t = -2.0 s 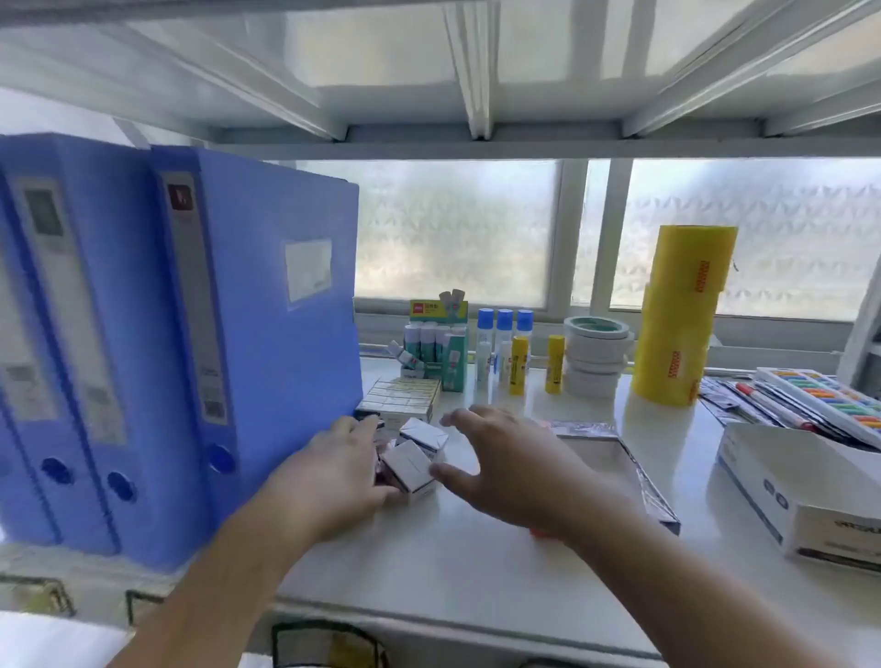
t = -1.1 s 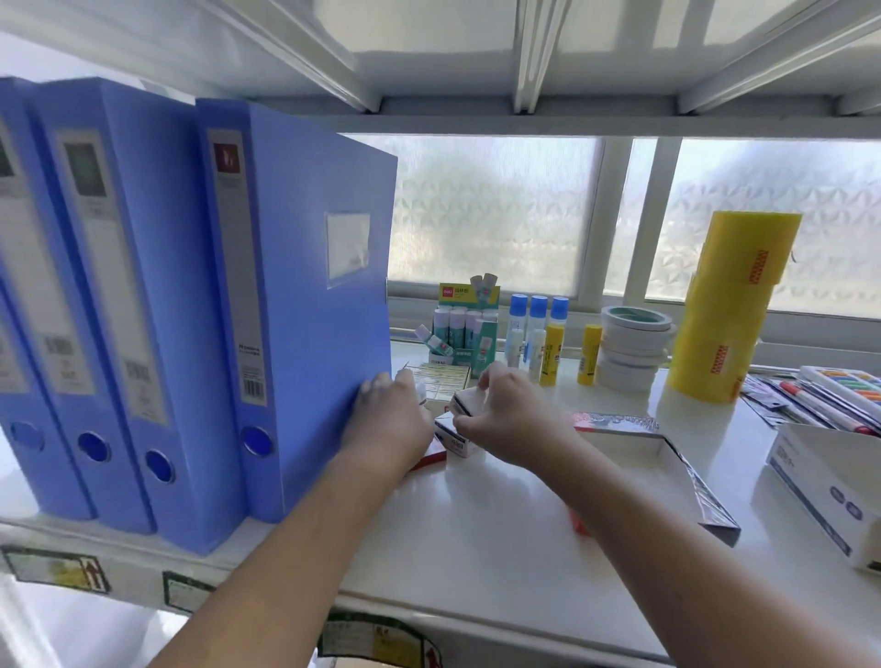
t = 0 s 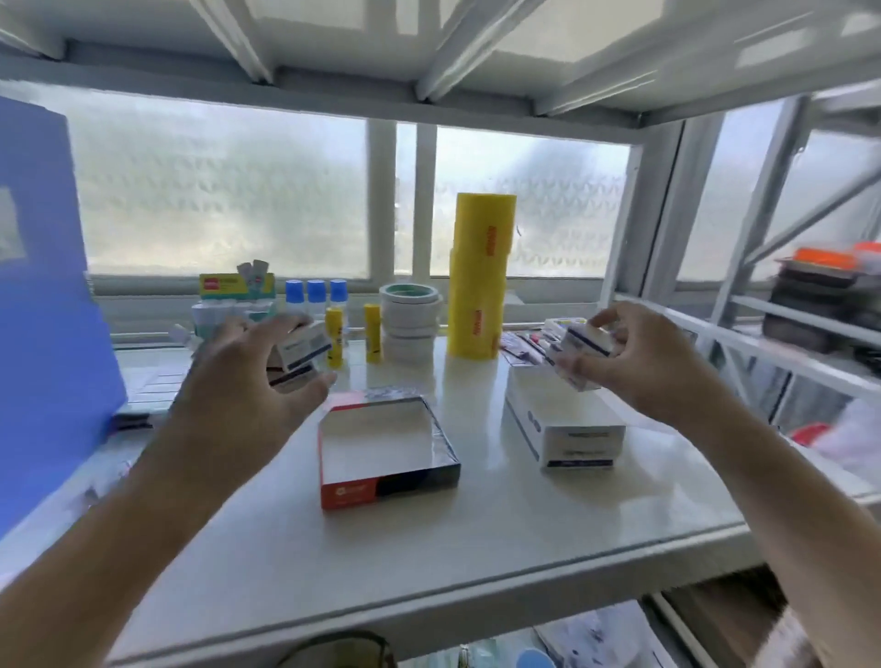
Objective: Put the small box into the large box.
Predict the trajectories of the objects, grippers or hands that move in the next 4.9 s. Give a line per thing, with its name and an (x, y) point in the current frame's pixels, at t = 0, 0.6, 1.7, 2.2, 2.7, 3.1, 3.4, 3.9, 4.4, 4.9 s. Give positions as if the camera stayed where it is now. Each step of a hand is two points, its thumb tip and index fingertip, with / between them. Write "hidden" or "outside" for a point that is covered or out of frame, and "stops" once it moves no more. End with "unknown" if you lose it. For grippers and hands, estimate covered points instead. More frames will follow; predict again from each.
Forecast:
small white paper clip box: (301, 344) (559, 351) (502, 449) (545, 351) (584, 388) (595, 413) stops
small white paper clip box: (592, 340) hidden (577, 394) (564, 396) stops
small white paper clip box: (297, 375) (552, 368) hidden (556, 419) stops
small red and white staple box: (150, 474) (150, 474) (150, 474) (150, 474) (150, 474) (150, 474) (150, 474) (186, 445) (226, 413) (380, 441)
small red and white staple box: hidden (170, 464) (170, 464) (170, 464) (170, 464) (170, 464) (170, 464) (167, 465) (262, 405) (404, 445)
left hand: (331, 378)/(313, 318) (580, 374)/(561, 334) (579, 407)/(548, 371) (544, 351)/(558, 331) (588, 401)/(591, 374) (590, 393)/(585, 352) (261, 340)/(277, 322) (184, 470)/(181, 426) (280, 418)/(271, 377) (416, 464)/(417, 423)
right hand: (550, 361)/(584, 330) (551, 415)/(560, 382) (574, 408)/(562, 384) (623, 410)/(609, 394) (638, 401)/(621, 384) (622, 395)/(613, 374) (502, 380)/(489, 365) (182, 516)/(193, 473) (335, 518)/(314, 501) (475, 461)/(465, 460)

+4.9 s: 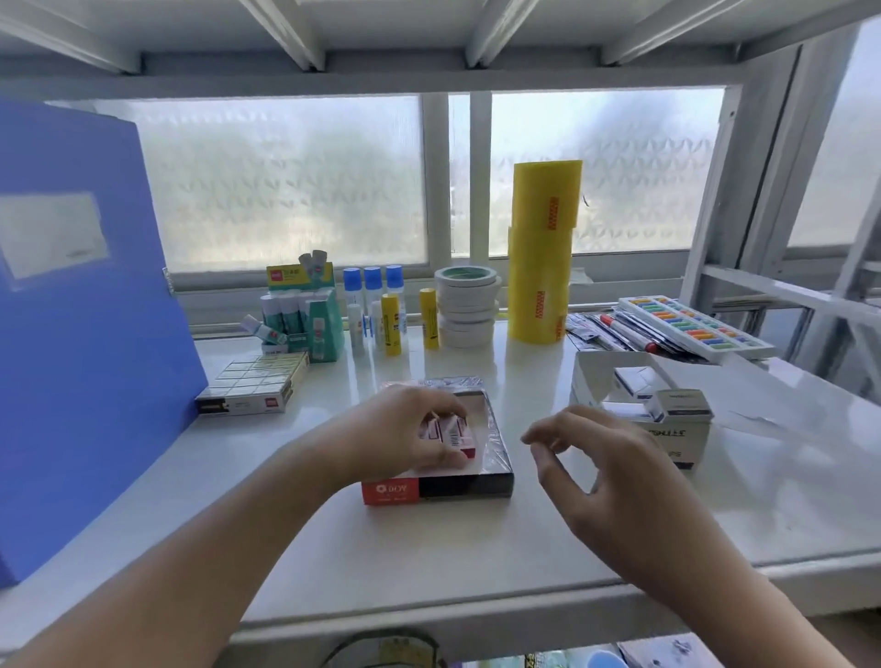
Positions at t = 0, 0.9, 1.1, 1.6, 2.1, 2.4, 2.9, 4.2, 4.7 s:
small white paper clip box: (680, 405) (680, 405) (680, 405) (680, 405) (680, 405) (680, 405) (685, 375) (701, 369) (694, 370)
small white paper clip box: (626, 412) (626, 412) (626, 412) (626, 412) (626, 412) (624, 421) (620, 439) (656, 417) (613, 463)
small white paper clip box: hidden hidden hidden hidden hidden hidden (667, 433) (689, 425) (670, 442)
small red and white staple box: (432, 431) (420, 441) (417, 442) (421, 441) (424, 439) (426, 438) (426, 438) (426, 438) hidden
left hand: (471, 456)/(473, 413) (423, 454)/(435, 397) (420, 454)/(430, 396) (424, 460)/(435, 403) (524, 406)/(529, 367) (649, 433)/(644, 403) (647, 459)/(639, 424) (719, 452)/(674, 406) (697, 469)/(654, 447)
right hand: (534, 457)/(523, 456) (434, 467)/(425, 414) (439, 464)/(430, 412) (435, 463)/(425, 409) (666, 359)/(655, 345) (680, 435)/(668, 388) (689, 375)/(686, 363) (705, 355)/(708, 349) (695, 357)/(698, 351)

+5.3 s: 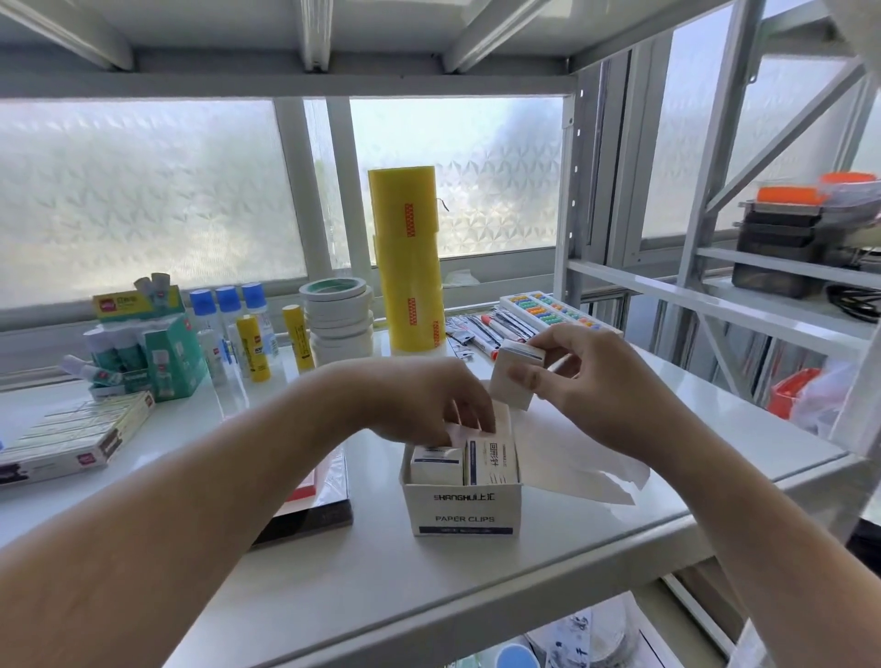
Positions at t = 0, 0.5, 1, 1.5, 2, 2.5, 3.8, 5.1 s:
small white paper clip box: (516, 373) (515, 376) (518, 377) (557, 362) (558, 354) (503, 350) (439, 426) (437, 419)
small white paper clip box: hidden (463, 420) (461, 413) (471, 402) (476, 435) stops
small white paper clip box: (436, 464) (436, 464) (436, 464) (436, 464) (436, 464) (436, 464) (436, 464) (439, 442)
left hand: (447, 444)/(492, 432) (465, 442)/(488, 393) (473, 431)/(485, 405) (494, 430)/(477, 389) (471, 446)/(488, 418) (537, 366)/(516, 341) (444, 438)/(459, 405) (455, 418)/(476, 386)
right hand: (511, 366)/(519, 354) (511, 369)/(524, 366) (511, 369)/(525, 365) (561, 351)/(565, 337) (567, 354)/(568, 326) (505, 387)/(501, 344) (493, 435)/(496, 452) (493, 436)/(493, 452)

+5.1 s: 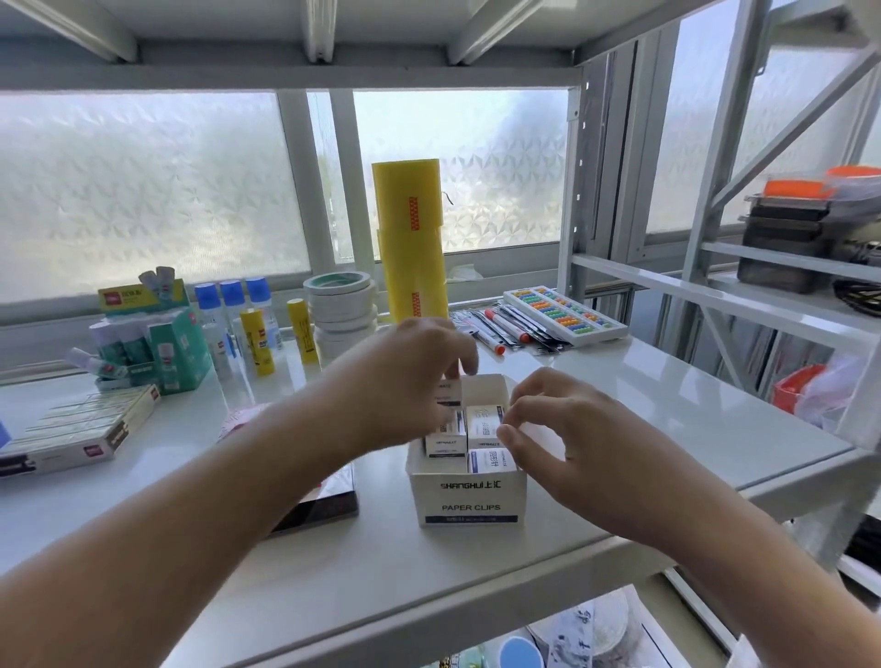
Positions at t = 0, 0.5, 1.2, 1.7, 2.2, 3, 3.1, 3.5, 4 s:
large white paper clips box: (468, 472) (468, 472) (468, 472) (468, 472) (468, 472) (466, 465) (455, 462) (380, 466) (371, 431)
shallow red and black box: (306, 486) (306, 486) (306, 486) (306, 486) (306, 486) (272, 472) (271, 472) (247, 490) (249, 453)
small white paper clip box: (445, 434) (445, 424) (446, 461) stops
left hand: (460, 410)/(482, 379) (471, 437)/(471, 393) (448, 459)/(462, 452) (486, 422)/(491, 417) (485, 462)/(483, 460) (241, 547)/(271, 525) (240, 544)/(273, 521) (218, 561)/(247, 544) (223, 503)/(258, 483)
right hand: (499, 428)/(499, 444) (497, 429)/(499, 447) (479, 512)/(482, 462) (481, 499)/(491, 487) (484, 498)/(494, 481) (492, 509)/(456, 484) (484, 499)/(443, 479) (402, 500)/(375, 492) (388, 452)/(361, 451)

